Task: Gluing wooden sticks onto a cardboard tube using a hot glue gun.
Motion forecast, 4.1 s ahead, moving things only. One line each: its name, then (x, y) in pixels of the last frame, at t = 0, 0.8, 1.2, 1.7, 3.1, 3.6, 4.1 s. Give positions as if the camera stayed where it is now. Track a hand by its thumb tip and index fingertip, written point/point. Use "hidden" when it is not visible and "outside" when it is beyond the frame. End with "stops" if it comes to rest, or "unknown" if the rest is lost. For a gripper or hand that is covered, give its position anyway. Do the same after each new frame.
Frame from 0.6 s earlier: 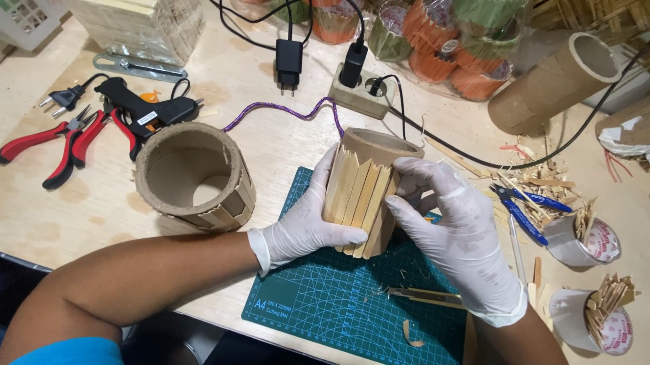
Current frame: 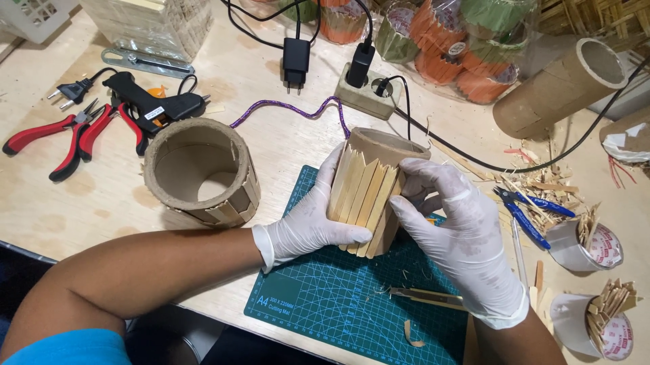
right hand: (395, 202)/(404, 167) (373, 244)/(394, 209) stops

